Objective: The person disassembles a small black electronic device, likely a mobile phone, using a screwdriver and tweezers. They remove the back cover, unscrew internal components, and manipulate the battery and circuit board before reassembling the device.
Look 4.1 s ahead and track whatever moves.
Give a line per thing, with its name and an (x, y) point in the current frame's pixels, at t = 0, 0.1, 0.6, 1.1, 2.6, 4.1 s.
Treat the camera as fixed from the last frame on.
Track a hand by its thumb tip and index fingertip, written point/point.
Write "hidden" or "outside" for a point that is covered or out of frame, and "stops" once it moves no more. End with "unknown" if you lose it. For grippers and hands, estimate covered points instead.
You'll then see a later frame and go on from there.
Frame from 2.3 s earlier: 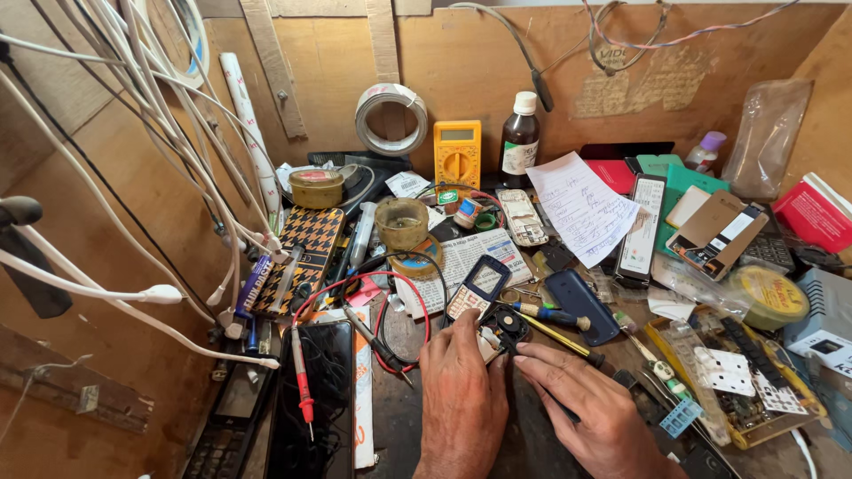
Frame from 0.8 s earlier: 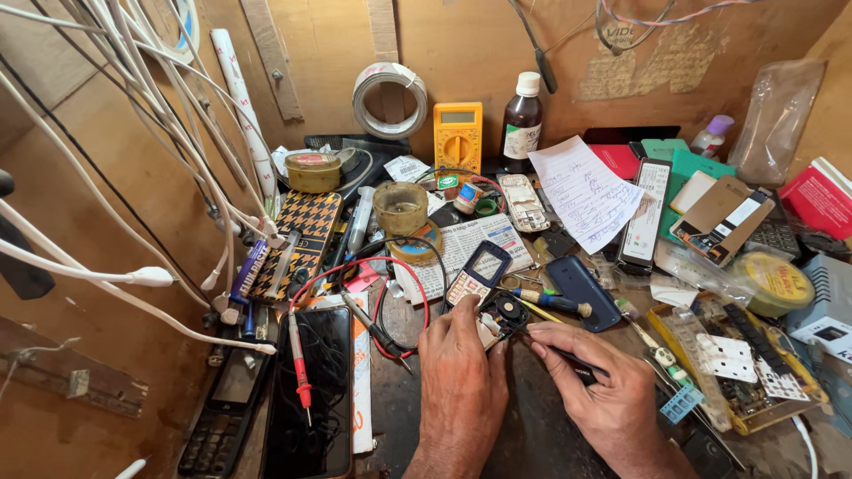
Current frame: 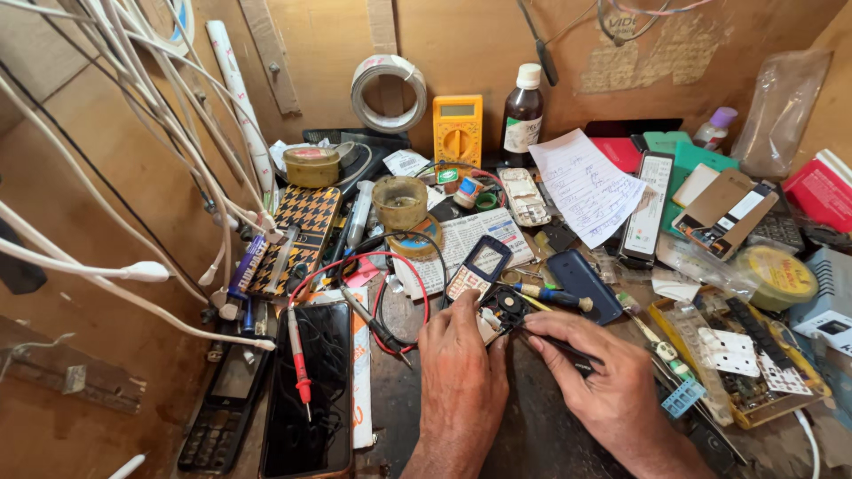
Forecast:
black tweezers: (567, 351) (567, 351) hidden hidden (575, 372) (581, 359)
right hand: (537, 344)/(537, 323) (536, 345)/(533, 322) (532, 365)/(523, 339) (533, 376)/(519, 345) (540, 352)/(538, 332) (548, 345)/(545, 326)

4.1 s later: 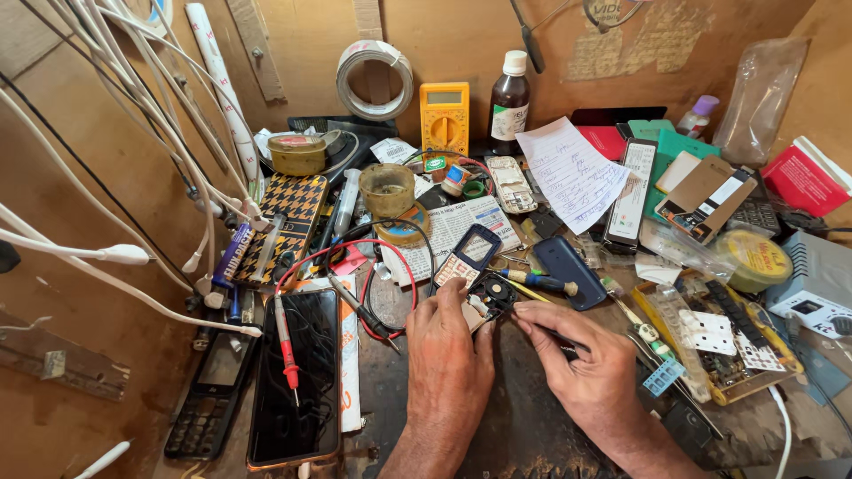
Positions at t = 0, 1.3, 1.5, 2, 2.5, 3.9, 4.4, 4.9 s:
black tweezers: (562, 341) (554, 353) hidden hidden hidden (585, 283) (570, 291) (560, 294)
left hand: (487, 330)/(460, 279) (489, 328)/(458, 278) (486, 329)/(459, 280) (481, 333)/(460, 281) (482, 335)/(460, 286) (482, 290)/(475, 291) (489, 296)/(478, 295) (480, 293)/(471, 298)
right hand: (530, 328)/(527, 309) (517, 336)/(514, 316) (514, 353)/(505, 328) (514, 377)/(496, 332) (511, 372)/(495, 335) (565, 276)/(554, 277) (533, 292)/(531, 287) (528, 294)/(529, 292)

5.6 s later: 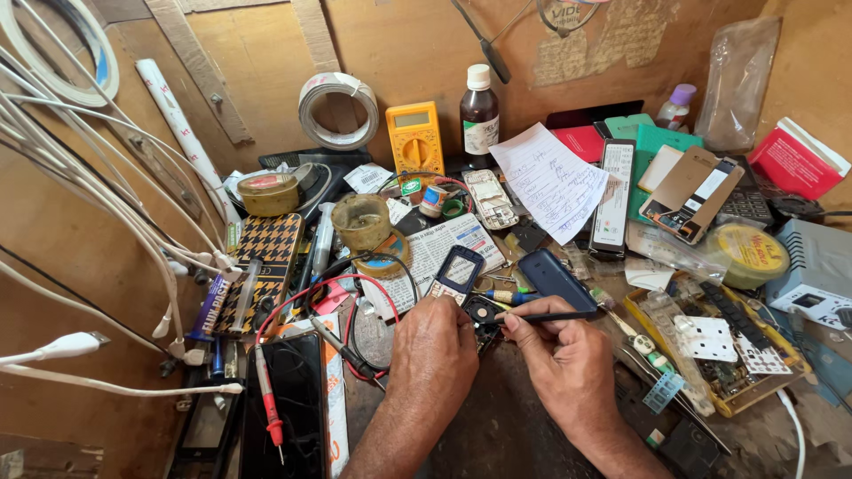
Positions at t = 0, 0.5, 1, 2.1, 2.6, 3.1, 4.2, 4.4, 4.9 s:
opened black mobile phone body: (481, 325) (479, 324) (476, 326) (475, 336) (473, 336) (473, 336) (473, 339) (477, 341) (483, 351)
black tweezers: (546, 317) (547, 316) (544, 319) (551, 324) (552, 323) (549, 326) (543, 333) (565, 327) (567, 323)
left hand: (465, 321)/(458, 325) (465, 323)/(457, 326) (464, 325)/(457, 327) (483, 369)/(443, 303) (481, 367)/(440, 307) (480, 370)/(442, 311) (480, 373)/(442, 315) (482, 373)/(443, 306) (493, 388)/(469, 328)
right hand: (510, 322)/(511, 318) (510, 321)/(511, 317) (508, 322)/(510, 317) (512, 329)/(509, 325) (513, 328)/(512, 322) (510, 329)/(510, 325) (507, 338)/(505, 333) (525, 324)/(522, 317) (530, 321)/(530, 314)

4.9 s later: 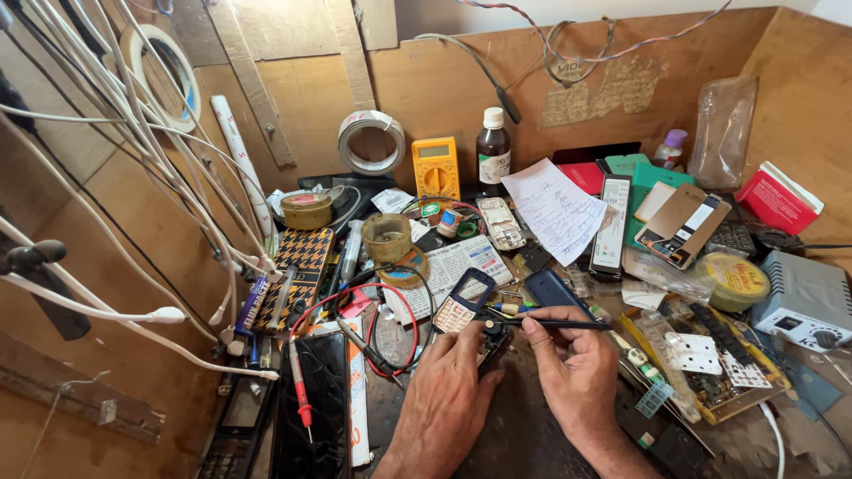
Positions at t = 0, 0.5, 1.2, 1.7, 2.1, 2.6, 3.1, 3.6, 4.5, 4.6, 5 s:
opened black mobile phone body: (490, 346) (490, 344) (475, 342) (473, 344) (473, 343) (472, 344) (476, 338) (486, 337) stops
black tweezers: (562, 323) (584, 279) (586, 296) stops
left hand: (497, 378)/(478, 326) (498, 382)/(484, 328) (474, 372)/(449, 321) (473, 374)/(446, 322) (472, 375)/(448, 324) (473, 375)/(447, 323) (475, 367)/(456, 318) (497, 355)/(477, 305) (473, 344)/(472, 303) stops
right hand: (531, 323)/(532, 318) (562, 291)/(571, 279) (514, 360)/(521, 344) (502, 357)/(510, 339) (500, 348)/(513, 339) (504, 333)/(514, 323) (500, 336)/(510, 328) (503, 335)/(508, 324) (506, 329)/(508, 317) (516, 318)/(518, 312) (503, 326)/(515, 322)

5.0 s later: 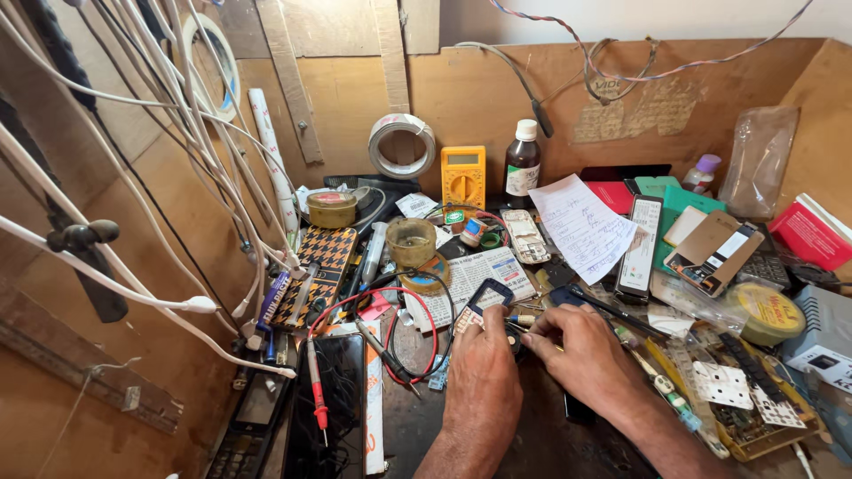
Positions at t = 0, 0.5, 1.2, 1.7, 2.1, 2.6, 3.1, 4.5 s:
left hand: (498, 355)/(499, 312) (505, 358)/(502, 312) (510, 359)/(508, 315) (505, 359)/(507, 313) (502, 363)/(507, 315) (506, 363)/(509, 320) (509, 365)/(509, 322) (500, 381)/(508, 325)
right hand: (528, 340)/(539, 337) (523, 340)/(537, 339) (527, 340)/(540, 335) (534, 343)/(539, 338) (533, 340)/(538, 339) (531, 337)/(535, 334) (540, 358)/(532, 334) (537, 371)/(529, 340)

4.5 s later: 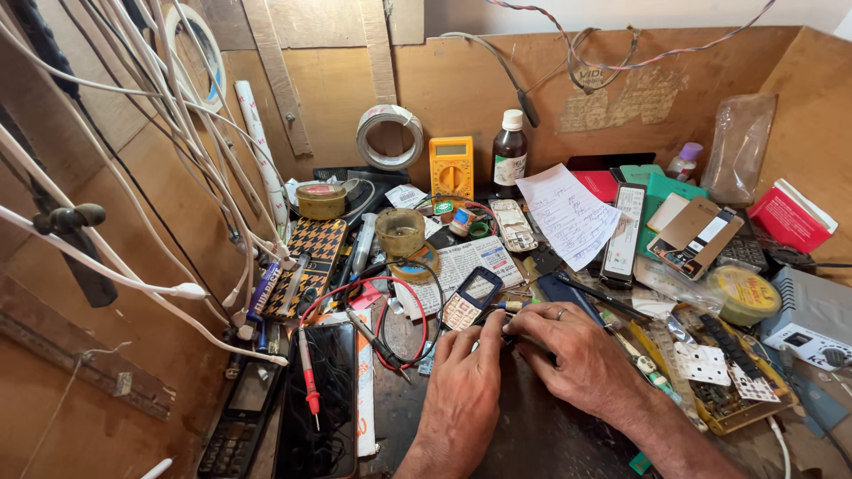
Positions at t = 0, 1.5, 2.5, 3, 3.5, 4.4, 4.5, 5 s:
opened black mobile phone body: (506, 339) (487, 333) (498, 334) (498, 332) (494, 337) (494, 330) (492, 329) (496, 355)
left hand: (487, 366)/(494, 311) (480, 360)/(476, 299) (480, 352)/(484, 297) (481, 354)/(484, 300) (505, 360)/(478, 306) (515, 347)/(463, 291) (514, 348)/(462, 290) (489, 317)/(478, 298)
right hand: (523, 356)/(515, 326) (504, 330)/(504, 312) (527, 314)/(522, 306) (519, 328)/(521, 318) (544, 320)/(550, 317) (514, 329)/(509, 335) stops

